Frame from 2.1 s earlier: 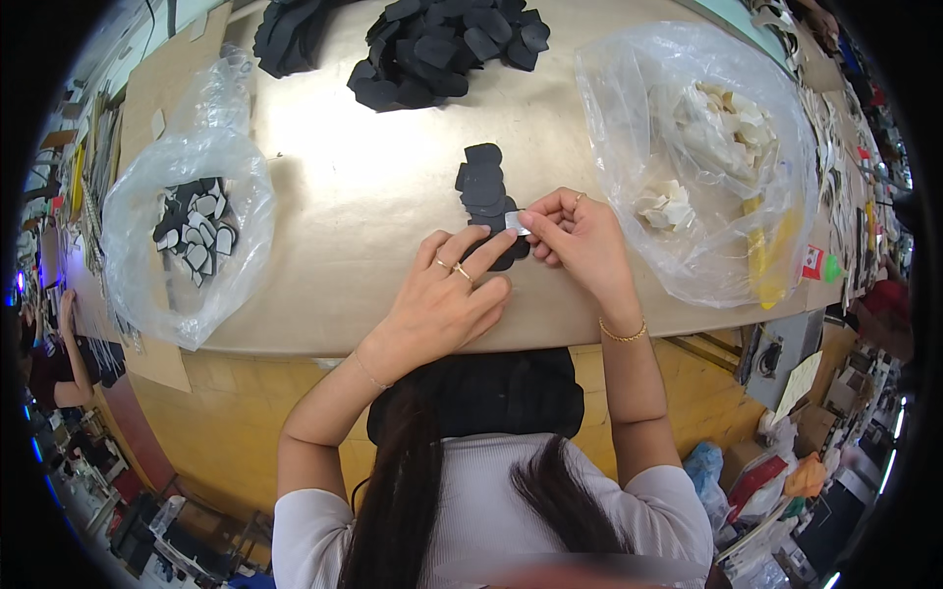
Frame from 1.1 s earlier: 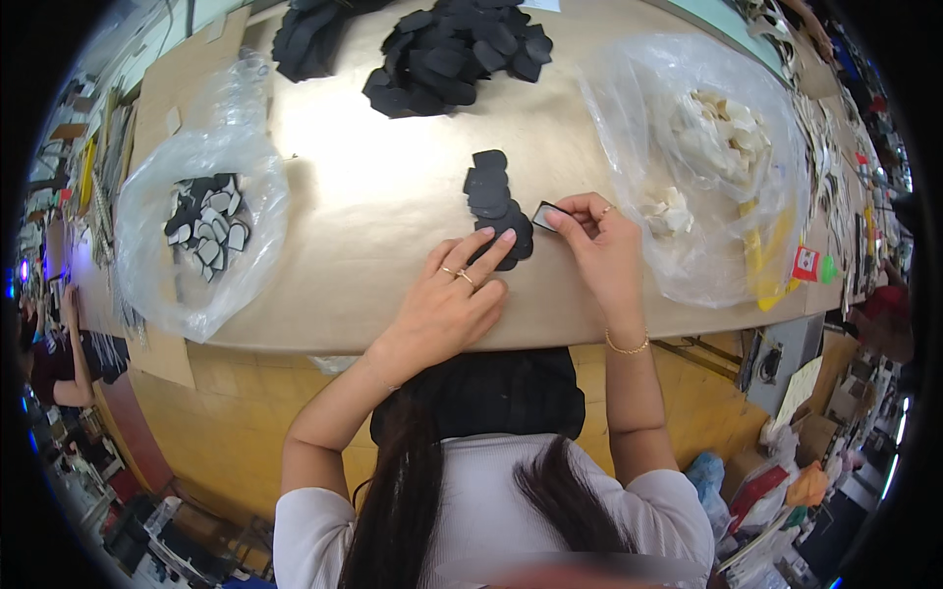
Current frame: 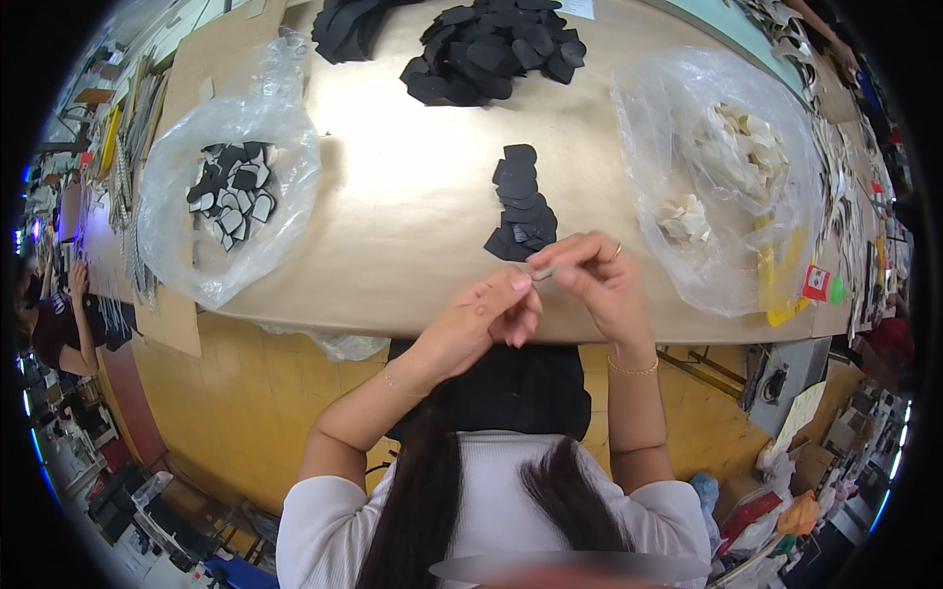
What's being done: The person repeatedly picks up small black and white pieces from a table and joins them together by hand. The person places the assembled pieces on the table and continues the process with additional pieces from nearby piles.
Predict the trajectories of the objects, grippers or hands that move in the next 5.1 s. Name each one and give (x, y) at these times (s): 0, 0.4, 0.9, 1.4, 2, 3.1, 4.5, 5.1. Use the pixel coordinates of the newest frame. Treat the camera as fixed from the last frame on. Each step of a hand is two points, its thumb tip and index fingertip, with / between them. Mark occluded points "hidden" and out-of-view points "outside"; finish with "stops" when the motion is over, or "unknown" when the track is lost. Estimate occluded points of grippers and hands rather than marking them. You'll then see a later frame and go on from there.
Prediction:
white adhesive patch: (539, 274) (571, 209) (574, 187) (538, 214) (524, 263) (526, 211) (509, 217) (234, 195)
left hand: (524, 283)/(529, 305) (514, 256)/(521, 212) (518, 258)/(518, 217) (513, 237)/(510, 213) (504, 255)/(513, 264) (504, 262)/(514, 228) (506, 218)/(505, 199) (242, 191)/(230, 178)
right hand: (552, 275)/(551, 260) (572, 212)/(567, 201) (574, 184)/(572, 188) (530, 227)/(535, 225) (537, 270)/(527, 252) (532, 197)/(538, 168) (704, 243)/(705, 226) (707, 250)/(723, 217)

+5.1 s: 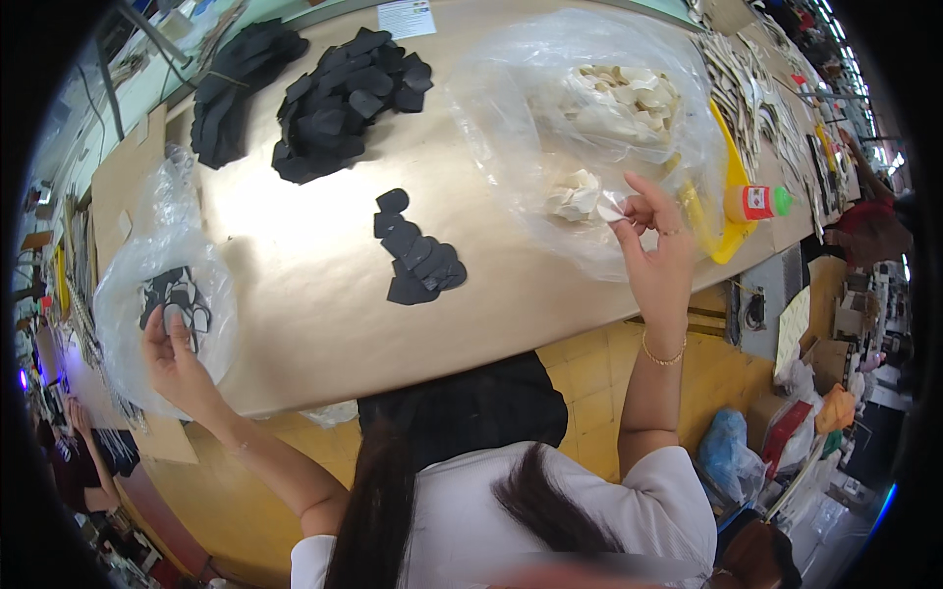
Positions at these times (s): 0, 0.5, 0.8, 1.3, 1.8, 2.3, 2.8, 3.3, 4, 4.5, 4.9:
white adhesive patch: (610, 208) (502, 286) (573, 257) (516, 255) (408, 240) (414, 240) (413, 240) (413, 236) (410, 237) (388, 257) hidden
white adhesive patch: hidden hidden hidden hidden hidden hidden hidden hidden (413, 246) (424, 221) (424, 249)
left hand: (179, 312)/(166, 302) (470, 296)/(473, 276) (539, 224)/(529, 234) (512, 109)/(487, 97) (400, 292)/(393, 269) (422, 300)/(410, 258) (427, 298)/(410, 252) (415, 268)/(396, 242) (412, 258)/(393, 238) (379, 265)/(373, 256) (396, 309)/(393, 304)
right hand: (614, 221)/(619, 182) (505, 303)/(494, 292) (568, 265)/(574, 257) (521, 249)/(524, 238) (408, 227)/(429, 225) (410, 229)/(431, 223) (411, 231)/(432, 220) (423, 233)/(435, 215) (427, 243)/(439, 235) (426, 209)/(437, 210) (424, 232)/(444, 235)

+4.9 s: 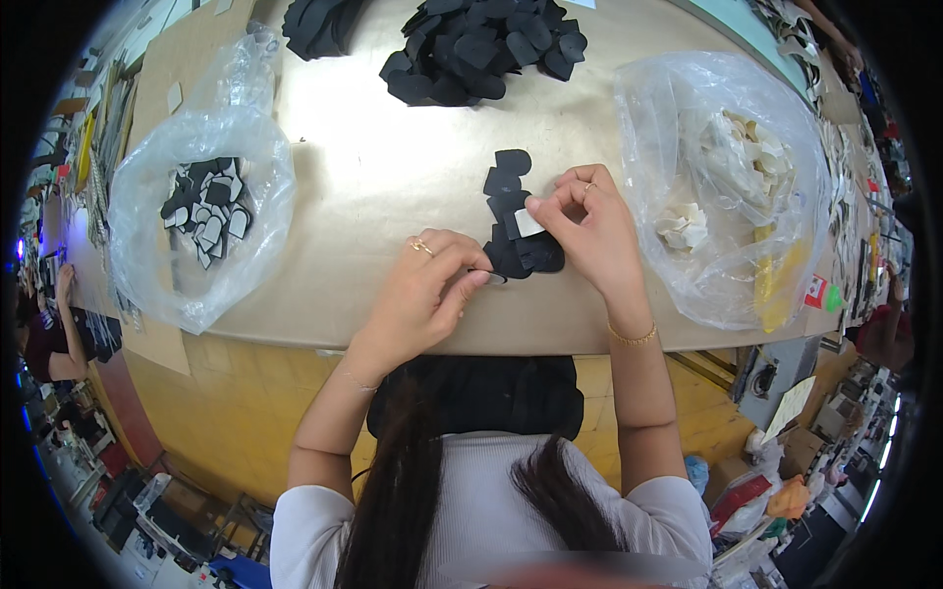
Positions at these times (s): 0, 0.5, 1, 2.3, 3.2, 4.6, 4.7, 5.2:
white adhesive patch: (528, 222) (521, 224) (519, 223) (521, 223) (521, 223) (518, 179) stops
white adhesive patch: hidden hidden hidden (531, 155) (516, 155) (515, 148) (515, 149) (515, 142)
black rounded fabric piece: (513, 161) (513, 161) (513, 161) (513, 161) (513, 161) (518, 149) (518, 151) (519, 141)
left hand: (478, 274)/(477, 268) (491, 281)/(491, 270) (498, 278)/(503, 270) (488, 238)/(489, 228) (487, 214)/(488, 202) (515, 146)/(509, 134) (515, 148)/(508, 133) (513, 137)/(509, 123)
right hand: (530, 203)/(547, 214) (523, 209)/(539, 215) (535, 208)/(549, 200) (537, 150)/(540, 150) (520, 147)/(528, 146) (524, 197)/(542, 173) (521, 199)/(539, 175) (518, 189)/(530, 165)

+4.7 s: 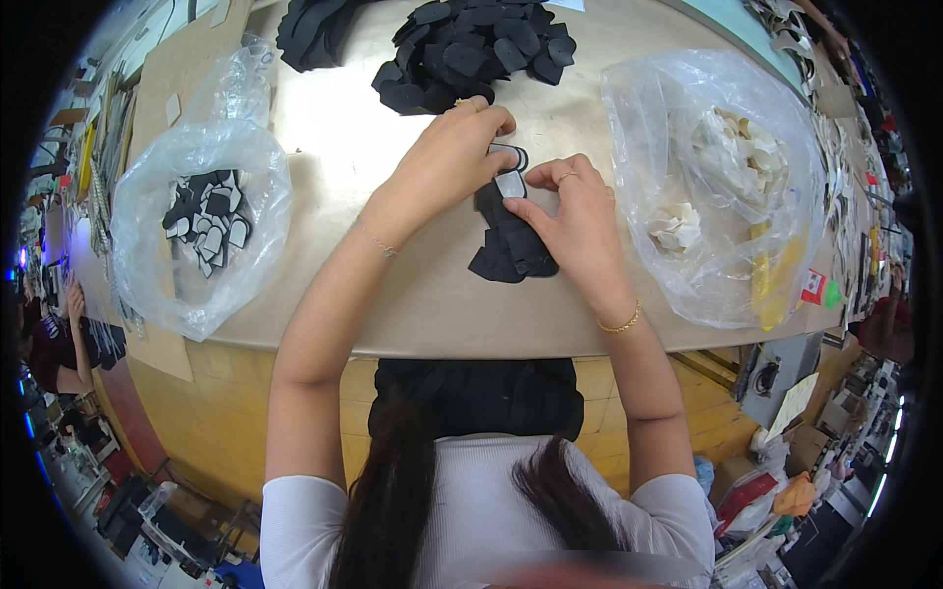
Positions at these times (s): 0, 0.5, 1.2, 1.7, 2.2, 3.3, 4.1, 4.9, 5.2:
white adhesive patch: (507, 155) (507, 147) (453, 153) hidden hidden hidden hidden hidden hidden
black rounded fabric piece: (510, 156) (510, 146) (456, 153) hidden hidden hidden hidden hidden hidden
small stack of white patches: hidden hidden hidden hidden hidden (653, 207) (621, 275) (487, 332) (492, 346)
left hand: (507, 153)/(500, 139) (504, 143)/(500, 129) (460, 142)/(461, 143) (255, 199)/(259, 173) (334, 193)/(315, 148) (656, 207)/(643, 192) (638, 270)/(630, 283) (508, 328)/(518, 332) (500, 321)/(511, 334)
right hand: (514, 203)/(532, 180) (511, 194)/(523, 169) (501, 192)/(501, 176) (655, 242)/(661, 230) (682, 239)/(690, 227) (690, 271)/(705, 272) (653, 277)/(664, 270) (529, 332)/(535, 318) (525, 350)/(536, 346)

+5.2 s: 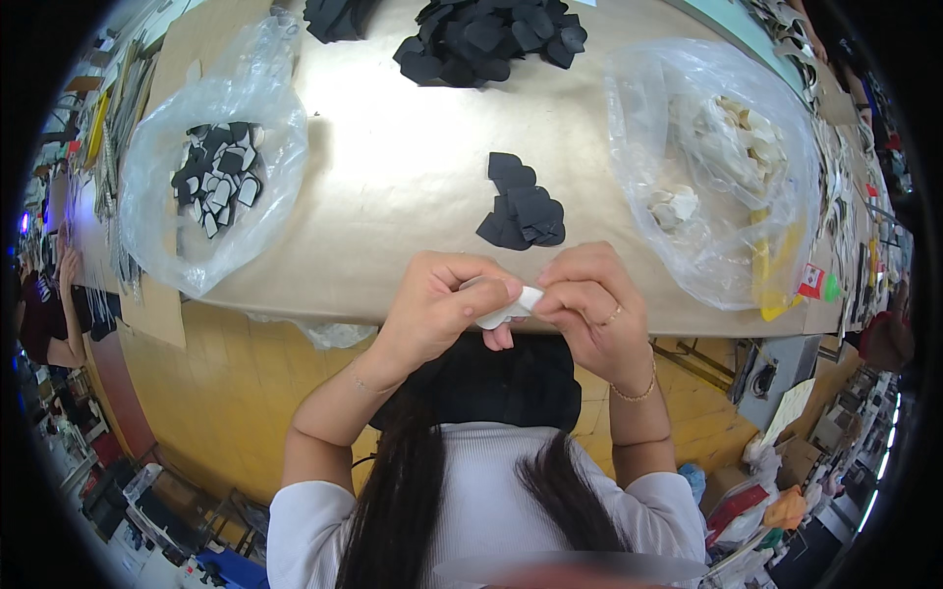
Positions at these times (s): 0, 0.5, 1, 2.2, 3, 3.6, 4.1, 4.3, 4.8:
small stack of white patches: (498, 306) (476, 287) (508, 287) (519, 280) (469, 250) (474, 272) (463, 265) (472, 262) (495, 256)
white adhesive patch: (529, 299) (567, 229) (536, 210) (567, 151) stops
white adhesive patch: hidden hidden hidden hidden (495, 238) (506, 275) (566, 212) (560, 210) (540, 238)
left hand: (507, 280)/(517, 297) (491, 289)/(493, 280) (507, 290)/(510, 280) (517, 284)/(518, 273) (480, 245)/(493, 234) (492, 270)/(501, 269) (489, 272)/(492, 270) (494, 269)/(494, 269) (524, 250)/(528, 251)
right hand: (532, 311)/(544, 305) (574, 227)/(567, 220) (538, 207)/(542, 189) (548, 207)/(558, 187) (577, 160)/(587, 122) (522, 289)/(512, 271) (572, 206)/(574, 203) (560, 195)/(562, 200) (542, 220)/(549, 220)

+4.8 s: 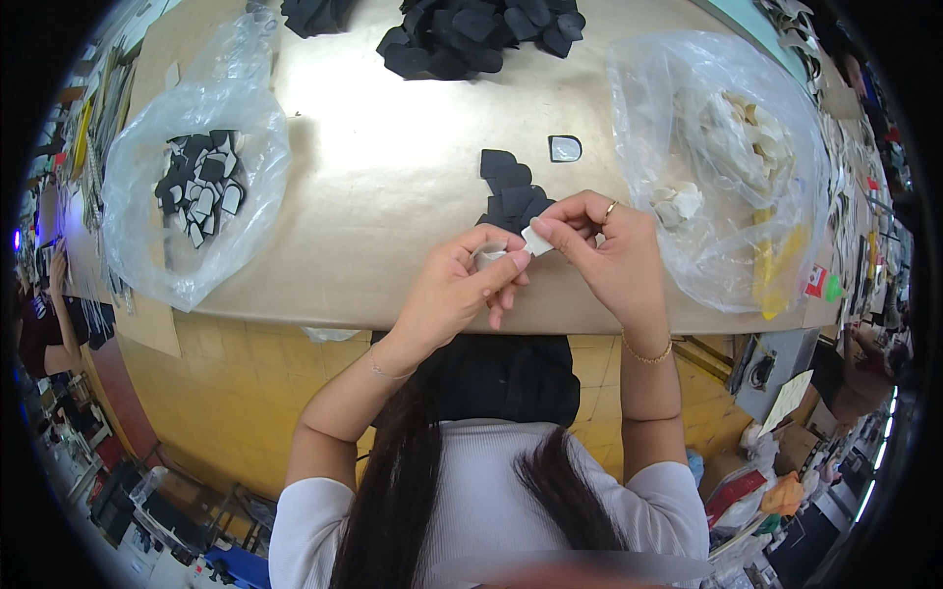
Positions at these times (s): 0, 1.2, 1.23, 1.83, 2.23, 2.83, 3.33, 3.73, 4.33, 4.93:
small stack of white patches: (489, 259) (517, 294) (517, 293) (525, 272) (524, 272) (525, 273) (526, 273) (527, 273) (526, 273) (519, 279)
white adhesive patch: (536, 240) (536, 228) (536, 228) (537, 215) stops
left hand: (520, 253)/(524, 252) (522, 285)/(531, 253) (522, 283)/(531, 248) (520, 260)/(534, 231) (521, 262)/(537, 231) (523, 262)/(531, 231) (522, 262)/(532, 231) (523, 261)/(537, 232) (524, 264)/(535, 235) (517, 268)/(531, 240)
right hand: (539, 222)/(546, 221) (526, 214)/(544, 210) (526, 213)/(544, 210) (551, 187)/(564, 178) (549, 217)/(544, 195) (554, 221)/(547, 198) (552, 220)/(553, 197) (550, 216)/(560, 202) (554, 238)/(562, 229) (567, 180)/(571, 185)

